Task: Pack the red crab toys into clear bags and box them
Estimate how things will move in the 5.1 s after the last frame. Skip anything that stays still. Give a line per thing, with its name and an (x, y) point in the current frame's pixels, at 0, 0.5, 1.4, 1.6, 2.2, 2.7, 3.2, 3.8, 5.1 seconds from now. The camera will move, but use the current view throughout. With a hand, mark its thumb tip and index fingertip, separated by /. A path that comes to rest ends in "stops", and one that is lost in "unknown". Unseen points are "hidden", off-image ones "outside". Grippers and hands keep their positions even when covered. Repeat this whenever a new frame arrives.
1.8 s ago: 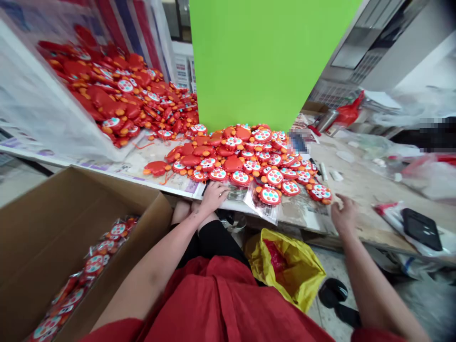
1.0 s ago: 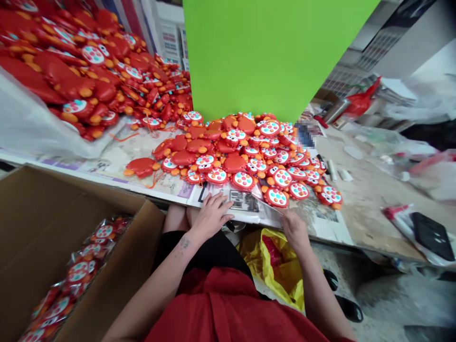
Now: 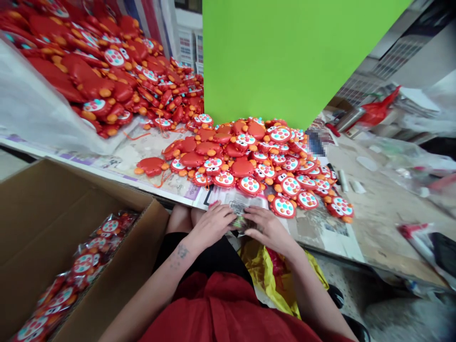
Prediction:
red crab toy: (250, 186) (249, 182) (283, 194) (271, 199) (274, 182) (261, 183) (252, 196) (241, 221) (244, 226)
clear plastic bag: hidden hidden hidden hidden (248, 212) (249, 215) (247, 217) (241, 220) (241, 220)
left hand: (234, 226)/(238, 217) (235, 221)/(242, 213) (247, 195)/(246, 193) (247, 196)/(246, 192) (250, 199)/(252, 191) (249, 199)/(253, 196) (250, 196)/(249, 198) (246, 199)/(246, 202) (234, 198)/(240, 196)
right hand: (245, 229)/(241, 215) (247, 189)/(246, 174) (293, 194)/(293, 189) (279, 196)/(276, 190) (283, 181)/(283, 174) (267, 182)/(268, 174) (263, 185)/(258, 186) (261, 197)/(257, 187) (312, 218)/(312, 217)

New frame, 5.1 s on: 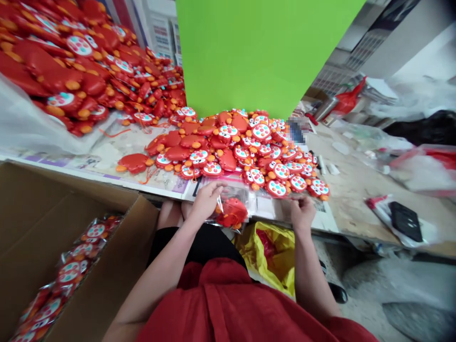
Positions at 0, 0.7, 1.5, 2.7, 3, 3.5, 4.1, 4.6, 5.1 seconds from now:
red crab toy: (232, 212) (232, 206) (240, 219) (8, 210) hidden hidden hidden hidden hidden
red crab toy: (255, 177) (255, 177) (255, 177) (252, 175) (257, 173) (263, 167) (247, 165) (240, 173) (238, 183)
clear plastic bag: (229, 207) (231, 202) (235, 215) (14, 212) hidden hidden hidden hidden hidden
left hand: (222, 187)/(227, 185) (223, 183)/(225, 181) (227, 195)/(228, 190) (151, 195)/(145, 167) (233, 189)/(232, 185) (231, 185)/(231, 182) (238, 191)/(244, 183) (239, 190)/(236, 189) (239, 185)/(237, 185)
right hand: (294, 199)/(293, 198) (327, 245)/(319, 243) (258, 207)/(256, 205) (248, 182)/(254, 167) (256, 182)/(256, 167) (261, 175)/(270, 164) (252, 167)/(254, 154) (242, 168)/(239, 159) (248, 171)/(245, 171)

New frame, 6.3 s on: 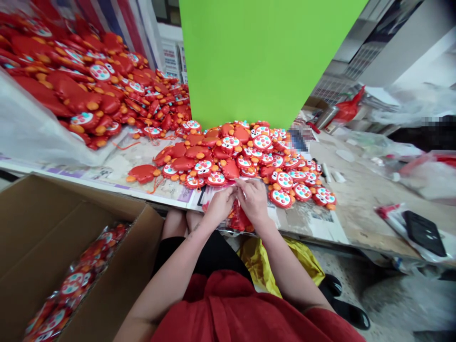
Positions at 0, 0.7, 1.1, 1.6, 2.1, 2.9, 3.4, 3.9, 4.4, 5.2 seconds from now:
red crab toy: (240, 218) (242, 215) (240, 215) (242, 216) (66, 190) hidden hidden hidden hidden hidden
red crab toy: (281, 199) (281, 199) (281, 199) (281, 199) (278, 198) (282, 187) (251, 182) (245, 191) (239, 215) (238, 216)
clear plastic bag: (239, 215) (240, 212) (240, 212) (240, 212) (69, 181) hidden hidden hidden hidden hidden
left hand: (234, 194)/(243, 190) (235, 194)/(233, 197) (231, 195)/(232, 192) (232, 196)/(230, 194) (85, 194)/(43, 163) (240, 195)/(239, 194) (244, 199)/(243, 198) (245, 195)/(243, 196) (244, 198)/(243, 199) (229, 192)/(230, 195)
right hand: (238, 188)/(232, 181) (301, 206)/(299, 199) (258, 199)/(257, 194) (260, 201)/(263, 200) (272, 198)/(284, 192) (282, 194)/(290, 188) (257, 185)/(257, 178) (256, 185)/(256, 182) (256, 190)/(255, 182) (246, 191)/(242, 188)

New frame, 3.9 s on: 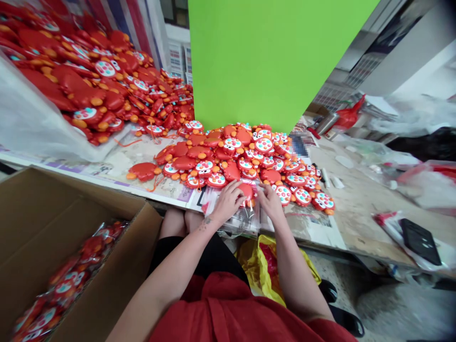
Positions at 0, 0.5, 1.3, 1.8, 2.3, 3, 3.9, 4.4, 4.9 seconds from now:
red crab toy: (246, 193) (239, 215) (238, 217) (238, 223) (239, 216) (240, 217) (236, 209) hidden hidden
left hand: (245, 197)/(244, 198) (245, 199)/(244, 201) (230, 193)/(231, 196) (237, 199)/(244, 199) (227, 195)/(231, 193) (230, 197)/(231, 194) (223, 192)/(220, 184) unknown
right hand: (257, 187)/(256, 185) (257, 192)/(256, 184) (247, 193)/(242, 189) (241, 193)/(236, 182) (305, 212)/(304, 210) (259, 202)/(258, 199) (270, 199)/(276, 190) (267, 200)/(280, 188) (280, 198)/(287, 190)

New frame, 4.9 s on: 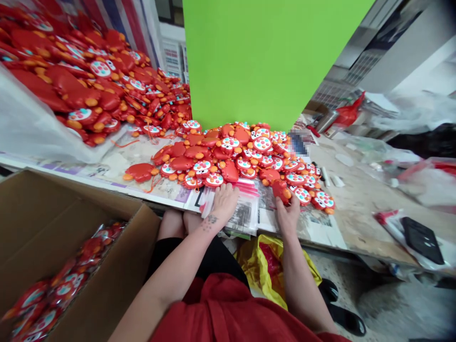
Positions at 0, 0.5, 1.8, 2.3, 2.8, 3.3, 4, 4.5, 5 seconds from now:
red crab toy: (282, 192) (291, 192) (241, 193) (239, 197) (238, 222) (236, 226) (237, 219) stops
clear plastic bag: hidden (239, 213) (238, 217) (235, 220) (236, 218) (234, 223) (236, 216) stops
left hand: (235, 196)/(235, 194) (244, 204)/(238, 199) (243, 200)/(240, 201) (239, 204)/(238, 205) (229, 194)/(222, 183) (233, 202)/(236, 200) (232, 196)/(235, 195) (229, 195)/(228, 195) (229, 196)/(229, 192)
right hand: (279, 198)/(286, 190) (293, 196)/(294, 192) (253, 187)/(250, 187) (254, 197)/(252, 186) (258, 195)/(258, 184) (240, 199)/(238, 185) (287, 202)/(285, 199) (260, 199)/(258, 202) (255, 203)/(250, 197)

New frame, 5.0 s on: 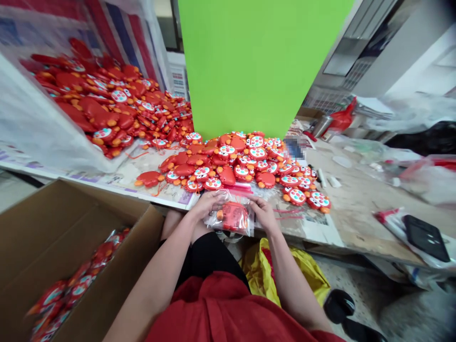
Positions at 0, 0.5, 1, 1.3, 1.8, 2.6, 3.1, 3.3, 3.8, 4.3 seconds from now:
red crab toy: (234, 216) (234, 214) (234, 216) (236, 215) (222, 202) hidden hidden hidden hidden hidden
red crab toy: (296, 197) (296, 197) (296, 197) (296, 197) (296, 197) (284, 190) (253, 191) (253, 190) (242, 194) (242, 193)
clear plastic bag: (232, 214) (232, 213) (233, 215) (235, 214) (222, 200) hidden hidden hidden hidden hidden
left hand: (226, 197)/(226, 194) (226, 197)/(225, 194) (224, 198)/(224, 196) (221, 194)/(218, 199) (212, 181)/(206, 177) (236, 197)/(236, 196) (236, 200)/(236, 192) (237, 202)/(239, 197) (238, 201)/(239, 202) (240, 195)/(239, 197)
right hand: (250, 202)/(246, 198) (253, 202)/(247, 198) (252, 201)/(247, 197) (253, 203)/(247, 202) (263, 197)/(263, 191) (280, 196)/(285, 188) (255, 198)/(252, 189) (254, 195)/(252, 185) (240, 183)/(234, 183) (253, 194)/(251, 189)

